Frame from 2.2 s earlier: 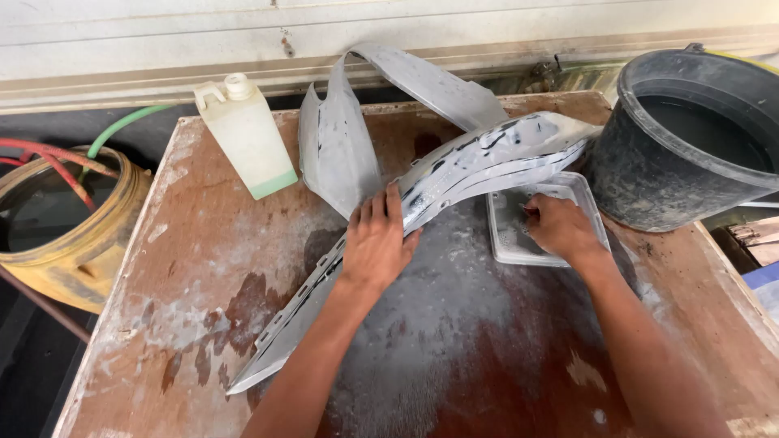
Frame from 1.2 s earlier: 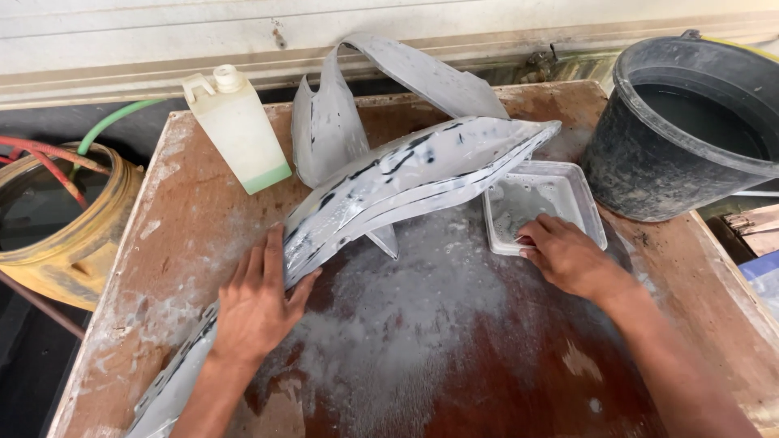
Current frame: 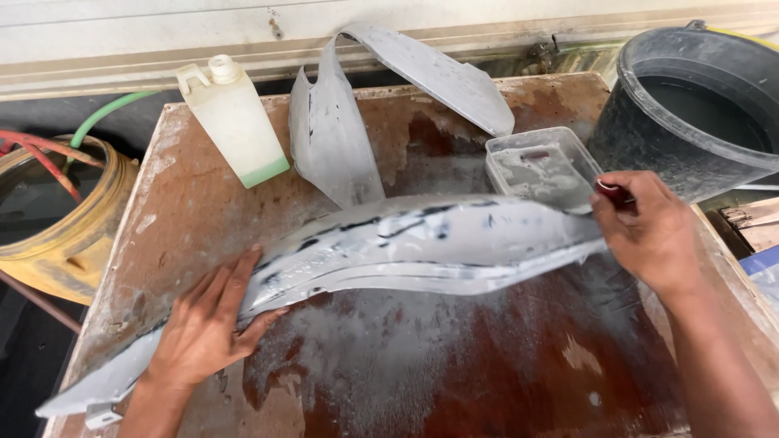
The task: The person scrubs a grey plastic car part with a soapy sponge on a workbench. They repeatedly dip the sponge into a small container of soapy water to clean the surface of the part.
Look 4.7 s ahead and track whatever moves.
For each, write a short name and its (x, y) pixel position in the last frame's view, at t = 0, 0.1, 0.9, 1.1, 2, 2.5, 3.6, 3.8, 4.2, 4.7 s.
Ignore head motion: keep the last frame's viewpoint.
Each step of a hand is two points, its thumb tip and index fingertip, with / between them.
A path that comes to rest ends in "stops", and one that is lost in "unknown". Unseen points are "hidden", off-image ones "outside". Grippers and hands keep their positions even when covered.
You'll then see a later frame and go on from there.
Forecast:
long curved grey plastic panel with black streaks: (341, 249) (355, 256) (392, 244) (407, 239) (400, 225) (401, 221) (399, 221) (397, 221) (395, 220) (399, 203)
small thin scrubbing sponge: (611, 192) (597, 189) (524, 173) (452, 222) (483, 217) (425, 212) (429, 209) (408, 206) (418, 207) (460, 210)
left hand: (275, 308)/(250, 244) (298, 306)/(272, 244) (396, 287)/(367, 213) (415, 275)/(385, 210) (402, 254)/(368, 198) (403, 245)/(381, 188) (408, 243)/(390, 183) (408, 245)/(389, 186) (411, 250)/(376, 195) (417, 230)/(387, 169)
right hand: (600, 200)/(606, 180) (587, 198)/(588, 177) (521, 180)/(502, 168) (469, 245)/(450, 236) (470, 255)/(478, 216) (406, 268)/(416, 217) (416, 263)/(419, 217) (406, 258)/(406, 212) (407, 262)/(409, 217) (449, 263)/(451, 215)

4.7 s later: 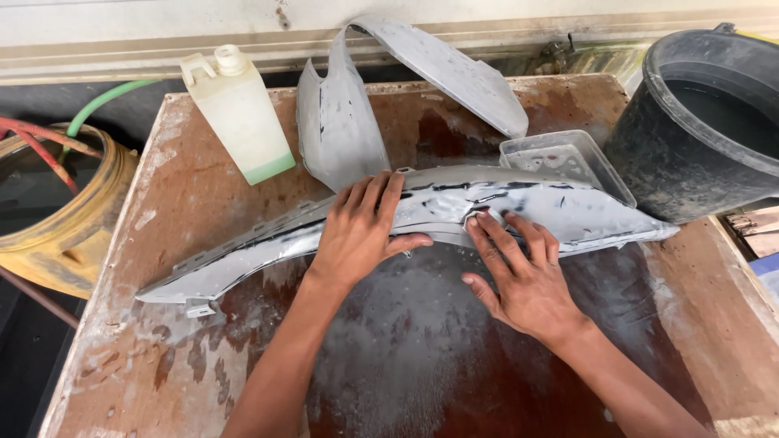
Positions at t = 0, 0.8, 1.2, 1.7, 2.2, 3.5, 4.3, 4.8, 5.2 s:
small thin scrubbing sponge: (477, 218) (436, 195) (477, 214) (468, 213) (449, 197) (463, 198) (431, 193) (438, 191) (431, 194)
right hand: (464, 273)/(468, 223) (420, 251)/(422, 205) (470, 263)/(469, 221) (466, 260)/(462, 219) (443, 249)/(439, 207) (453, 211)/(451, 183) (423, 202)/(431, 175) (435, 201)/(431, 173) (431, 198)/(428, 192)

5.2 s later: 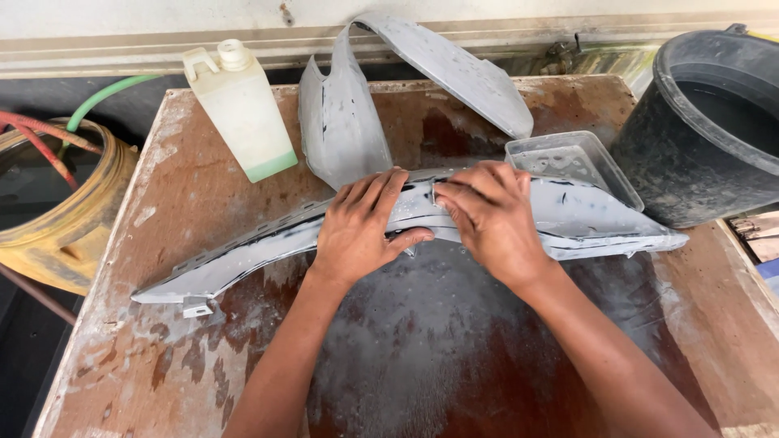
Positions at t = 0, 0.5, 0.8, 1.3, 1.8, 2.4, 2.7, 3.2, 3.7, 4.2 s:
small thin scrubbing sponge: (438, 193) (435, 191) (459, 196) (468, 204) (477, 210) (460, 203) (459, 206) (446, 195) (444, 188) (442, 187)
right hand: (438, 198)/(435, 192) (455, 227)/(431, 204) (449, 256)/(446, 213) (459, 263)/(459, 216) (468, 265)/(468, 221) (449, 256)/(449, 213) (452, 257)/(450, 213) (442, 247)/(439, 205) (434, 242)/(432, 199) (426, 241)/(425, 195)

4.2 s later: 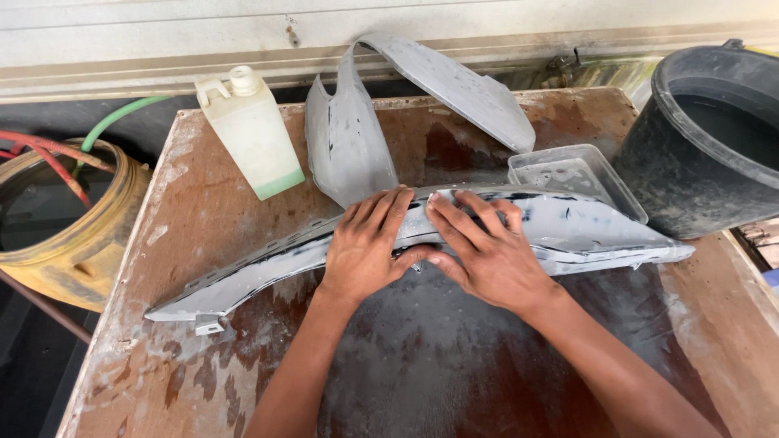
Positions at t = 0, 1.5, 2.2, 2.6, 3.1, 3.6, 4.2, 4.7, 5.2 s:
small thin scrubbing sponge: (443, 198) (500, 227) (486, 227) (458, 213) (434, 196) (455, 210) (463, 215) (492, 226) (489, 201)
right hand: (428, 252)/(427, 207) (481, 279)/(487, 232) (463, 280)/(472, 229) (441, 267)/(445, 216) (411, 253)/(417, 198) (437, 266)/(442, 214) (442, 269)/(447, 217) (469, 279)/(478, 227) (464, 255)/(477, 200)

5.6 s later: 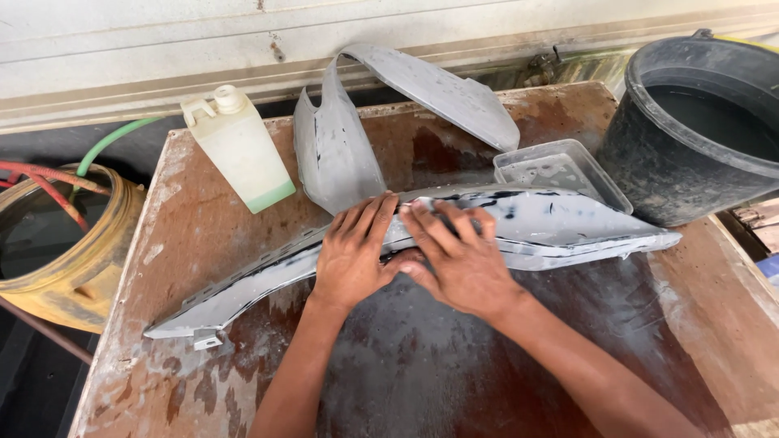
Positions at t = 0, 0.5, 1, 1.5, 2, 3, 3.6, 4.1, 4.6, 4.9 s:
small thin scrubbing sponge: (415, 206) (412, 208) (421, 215) (469, 225) (478, 226) (433, 219) (425, 218) (425, 217) (463, 222) (437, 218)
right hand: (401, 265)/(402, 212) (393, 271)/(397, 213) (400, 276)/(405, 222) (445, 281)/(453, 228) (457, 281)/(463, 230) (425, 275)/(419, 229) (415, 273)/(411, 226) (411, 272)/(411, 225) (447, 276)/(449, 229) (431, 268)/(426, 228)

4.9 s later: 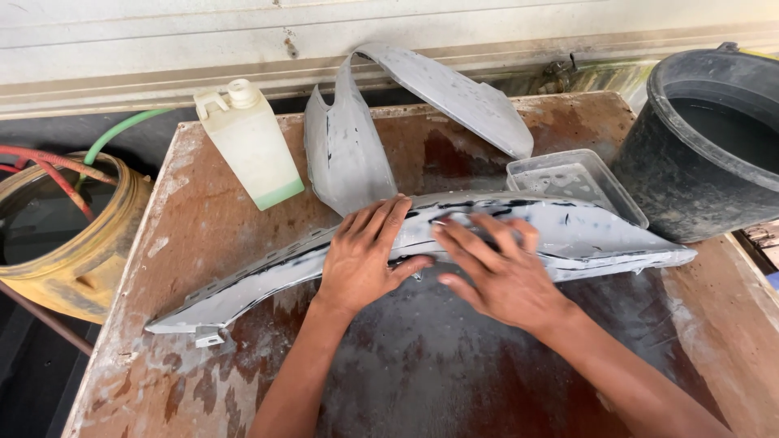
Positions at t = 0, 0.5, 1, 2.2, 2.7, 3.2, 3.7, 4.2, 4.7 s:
small thin scrubbing sponge: (448, 221) (417, 217) (457, 223) (460, 223) (465, 228) (471, 220) (456, 211) (437, 212) (418, 217)
right hand: (440, 273)/(436, 231) (408, 269)/(407, 226) (439, 277)/(438, 231) (441, 275)/(441, 230) (447, 280)/(452, 232) (462, 272)/(460, 225) (448, 260)/(444, 216) (426, 265)/(424, 219) (404, 275)/(402, 226)

